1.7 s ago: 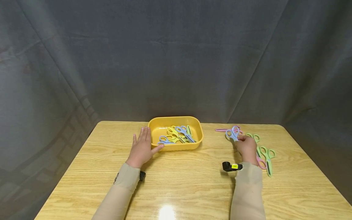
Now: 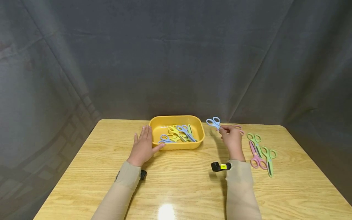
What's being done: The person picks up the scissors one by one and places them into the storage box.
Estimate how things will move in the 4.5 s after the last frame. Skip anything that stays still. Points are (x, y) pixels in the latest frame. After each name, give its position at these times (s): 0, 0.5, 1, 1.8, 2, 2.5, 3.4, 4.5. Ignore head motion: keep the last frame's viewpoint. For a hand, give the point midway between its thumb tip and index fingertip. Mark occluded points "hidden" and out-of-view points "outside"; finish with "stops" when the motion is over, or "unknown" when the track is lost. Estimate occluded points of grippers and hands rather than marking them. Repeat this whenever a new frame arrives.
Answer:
blue scissors: (219, 127) (210, 126) (204, 125) (197, 128) (195, 129) (192, 129) (184, 131) (171, 135)
right hand: (224, 129) (216, 126) (209, 125) (202, 128) (201, 128) (197, 128) (188, 131) (172, 135)

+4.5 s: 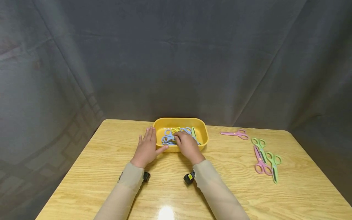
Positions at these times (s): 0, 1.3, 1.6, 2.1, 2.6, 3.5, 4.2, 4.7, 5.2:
right hand: (175, 137) (178, 139) (178, 140) (178, 137) (181, 134) (191, 130) (223, 130) (235, 137) (233, 139)

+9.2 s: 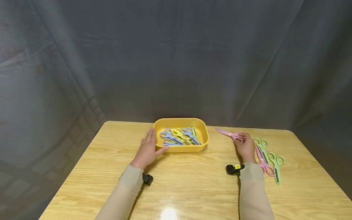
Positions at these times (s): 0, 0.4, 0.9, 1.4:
pink scissors: (231, 135) (230, 135) (229, 133) (228, 124)
right hand: (240, 139) (240, 140) (238, 135) (239, 127)

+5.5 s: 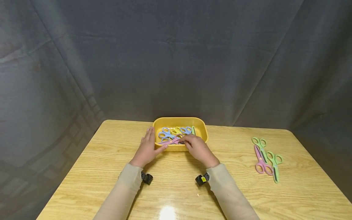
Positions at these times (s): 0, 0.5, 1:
right hand: (183, 142) (184, 143) (193, 138)

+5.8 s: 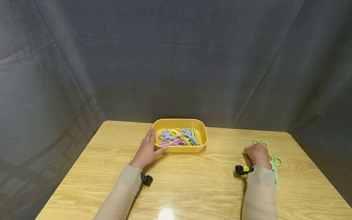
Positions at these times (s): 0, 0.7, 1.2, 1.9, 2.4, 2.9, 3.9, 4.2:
pink scissors: (251, 158) (250, 153) (248, 151) (248, 149) (244, 144) (233, 138) (220, 129) (215, 129)
right hand: (251, 155) (249, 145) (250, 139) (255, 134) (254, 129) (249, 125) (238, 122) (232, 123)

